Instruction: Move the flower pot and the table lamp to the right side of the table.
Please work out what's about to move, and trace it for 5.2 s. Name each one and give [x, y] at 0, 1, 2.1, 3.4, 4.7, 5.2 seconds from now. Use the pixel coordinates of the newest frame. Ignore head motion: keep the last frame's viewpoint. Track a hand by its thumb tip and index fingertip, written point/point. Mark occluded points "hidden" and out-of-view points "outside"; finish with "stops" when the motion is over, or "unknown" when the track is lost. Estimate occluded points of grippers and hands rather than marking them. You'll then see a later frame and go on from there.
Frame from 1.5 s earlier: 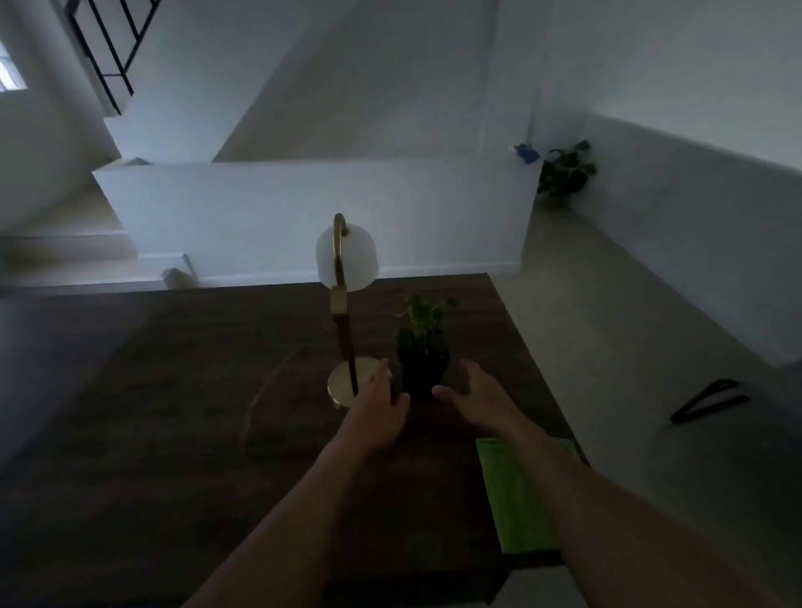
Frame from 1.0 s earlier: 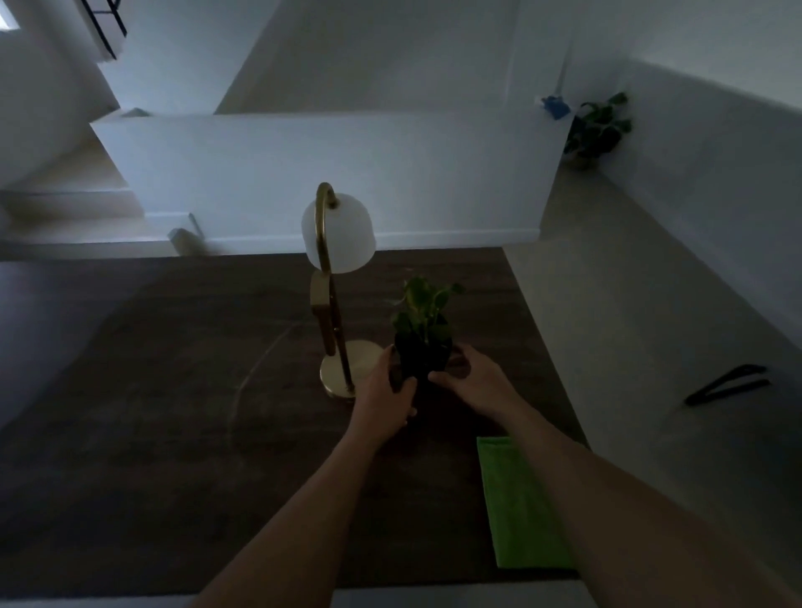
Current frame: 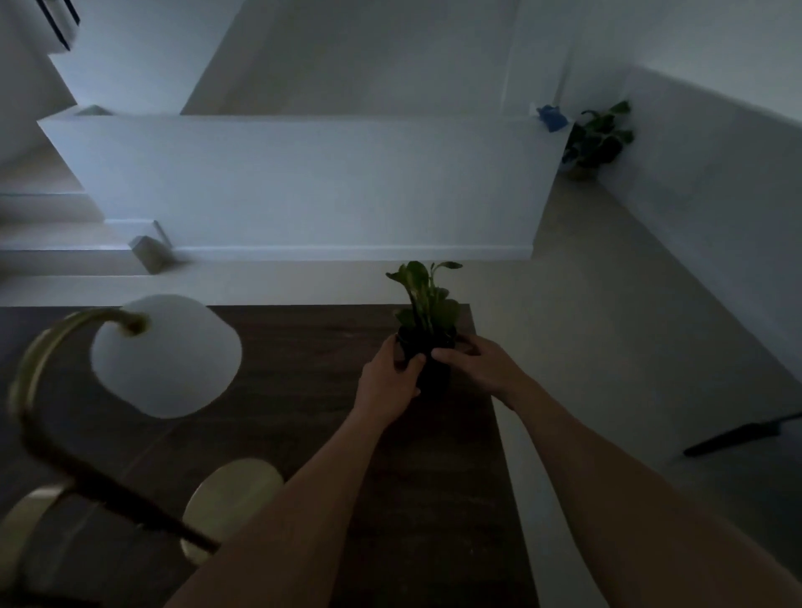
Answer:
small plant in black pot: [427, 338] [444, 301] stops
brass table lamp with white shade: [94, 483] [94, 483] [118, 504] [292, 293] [367, 258] [366, 264]
left hand: [421, 351]/[411, 330] [420, 346]/[420, 348] outside [344, 409]/[288, 379] [386, 348]/[342, 328] [379, 410]/[375, 405]
right hand: [429, 351]/[439, 335] [468, 351]/[466, 360] [148, 573]/[180, 530] [294, 357]/[300, 348] [364, 303]/[367, 299] [389, 391]/[397, 430]

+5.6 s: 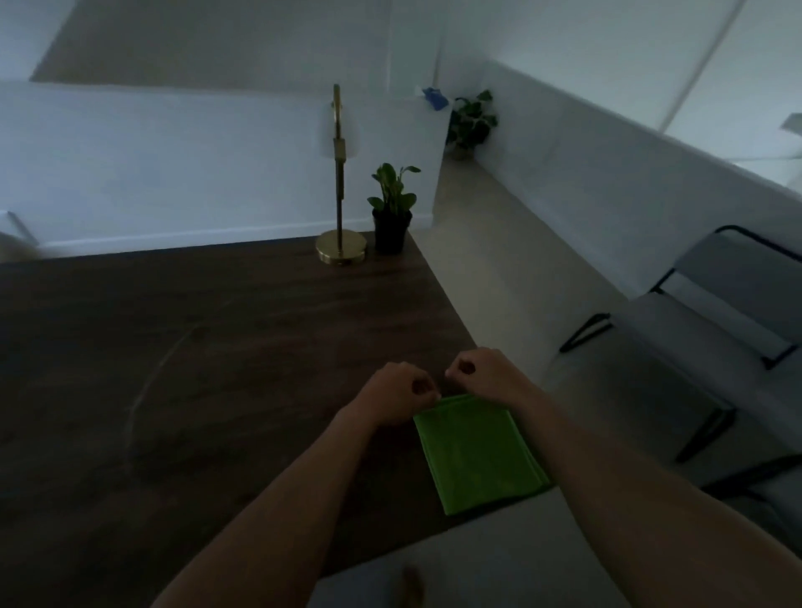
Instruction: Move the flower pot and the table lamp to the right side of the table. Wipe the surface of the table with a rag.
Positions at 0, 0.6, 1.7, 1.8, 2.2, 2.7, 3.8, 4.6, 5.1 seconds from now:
green rag: [479, 454] [478, 449] [427, 386] [429, 405] [430, 417] [424, 399] [443, 408] [406, 313] [404, 300]
left hand: [436, 396]/[436, 393] [447, 395]/[447, 392] [388, 443]/[386, 438] [393, 496]/[386, 487] [365, 436]/[355, 413] [355, 415]/[337, 390] [356, 371]/[340, 357] [327, 334]/[313, 319] [322, 332]/[310, 316]
right hand: [447, 375]/[454, 382] [466, 397]/[465, 392] [513, 455]/[502, 448] [506, 488]/[504, 484] [398, 454]/[413, 404] [384, 424]/[399, 383] [453, 434]/[457, 393] [386, 308]/[400, 287] [382, 293]/[395, 268]

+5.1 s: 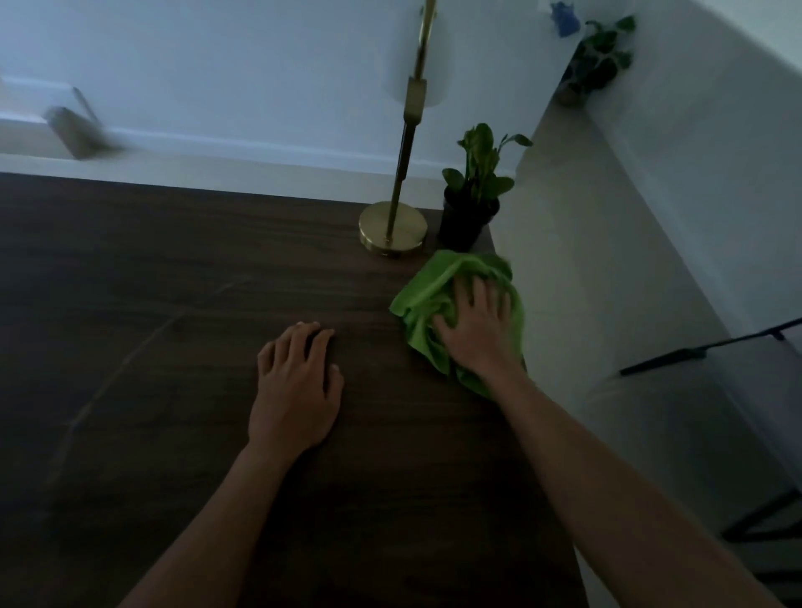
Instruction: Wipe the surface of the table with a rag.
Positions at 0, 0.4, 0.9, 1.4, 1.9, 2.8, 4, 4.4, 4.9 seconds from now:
green rag: [457, 313] [448, 331] [452, 325] [424, 335] [351, 354] [222, 266] [245, 243] [266, 235] [174, 223]
left hand: [335, 366]/[327, 332] [326, 362]/[319, 321] [326, 356]/[319, 327] [310, 347]/[298, 322] [156, 315]/[155, 296] [116, 264]/[123, 240] [115, 264]/[118, 235] [107, 264]/[107, 237] [25, 319]/[31, 286]
right hand: [431, 314]/[457, 279] [455, 316]/[469, 300] [459, 315]/[465, 296] [438, 329]/[445, 315] [348, 362]/[369, 342] [194, 277]/[217, 243] [247, 242]/[257, 220] [239, 223]/[261, 198] [156, 204]/[134, 195]

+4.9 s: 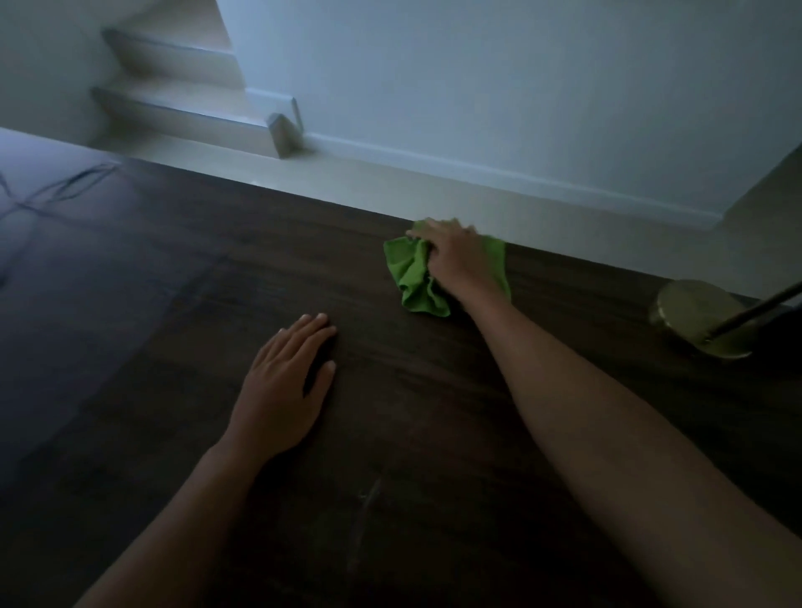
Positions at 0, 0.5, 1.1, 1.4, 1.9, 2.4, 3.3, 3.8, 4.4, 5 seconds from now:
green rag: [439, 267] [484, 303] [413, 343] [416, 242] [381, 366] [232, 564] [359, 450] [448, 581] outside outside
left hand: [331, 361]/[331, 323] [291, 387]/[298, 348] [246, 393]/[238, 354] [229, 413]/[226, 371] [182, 422]/[203, 382] [84, 554]/[116, 483] outside/[104, 509] outside/[188, 514] outside/[433, 501] outside/[430, 505]
right hand: [430, 247]/[408, 233] [471, 298]/[485, 259] [434, 355]/[401, 334] [378, 232]/[390, 217] [383, 383]/[357, 356] outside/[191, 589] [315, 464]/[334, 416] [438, 607]/[443, 536] outside/[605, 596] outside

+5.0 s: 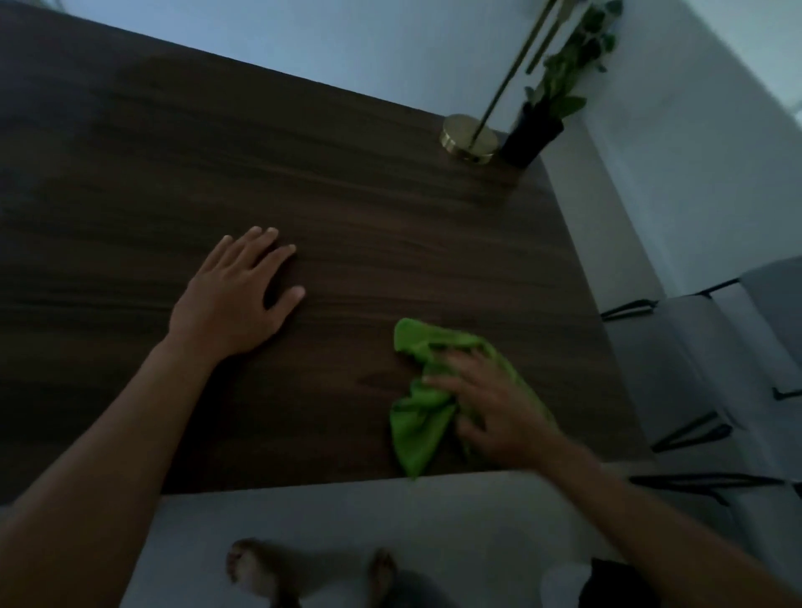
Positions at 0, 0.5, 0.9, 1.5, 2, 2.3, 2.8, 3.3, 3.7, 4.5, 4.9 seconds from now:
green rag: [449, 389] [464, 404] [563, 306] [524, 260] [465, 217] [386, 172] [410, 194] [455, 236] [556, 333] [572, 351] [554, 391]
left hand: [304, 289]/[292, 239] [428, 324]/[394, 280] [436, 327]/[401, 282] [398, 282]/[388, 249] [349, 210]/[339, 177] [344, 207]/[337, 178] [343, 211]/[336, 183] [349, 211]/[339, 183] [450, 256]/[441, 225] [531, 288]/[526, 258] [485, 260]/[480, 228]
right hand: [460, 404]/[431, 364] [456, 446]/[436, 409] [537, 308]/[536, 284] [500, 254]/[507, 230] [456, 218]/[454, 193] [379, 175]/[379, 153] [390, 213]/[397, 191] [412, 253]/[427, 232] [553, 349]/[554, 314] [540, 361]/[550, 330] [558, 333]/[561, 339]

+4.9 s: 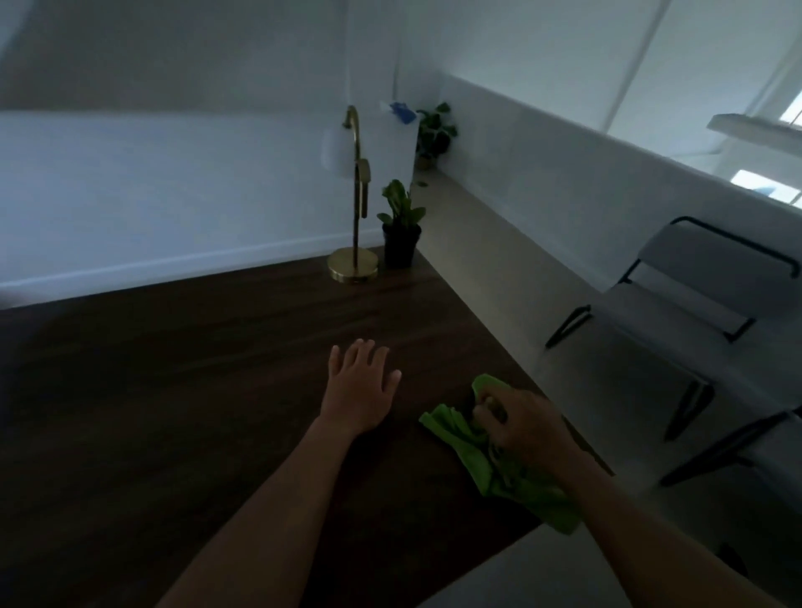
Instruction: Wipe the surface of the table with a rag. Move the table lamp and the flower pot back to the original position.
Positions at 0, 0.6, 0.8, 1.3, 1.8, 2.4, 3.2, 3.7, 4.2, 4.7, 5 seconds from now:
brass table lamp with white shade: [358, 196] [358, 196] [358, 196] [358, 196] [356, 195] [272, 200] [86, 228] [70, 226] [158, 274] stops
left hand: [394, 368]/[383, 341] [393, 341]/[383, 311] [383, 319]/[367, 281] [368, 280]/[332, 255] [377, 272]/[324, 260] [286, 298]/[226, 280] [151, 321]/[81, 308] [165, 312]/[122, 312] [349, 270]/[345, 271] [403, 262]/[378, 243] [403, 256]/[383, 243]
right hand: [478, 404]/[484, 407] [459, 344]/[473, 364] [425, 298]/[432, 310] [365, 230]/[368, 221] [355, 223]/[350, 229] [261, 236]/[254, 245] [91, 258]/[92, 268] [150, 274]/[156, 288] [382, 263]/[394, 274] [412, 251]/[427, 238] [401, 245]/[409, 236]

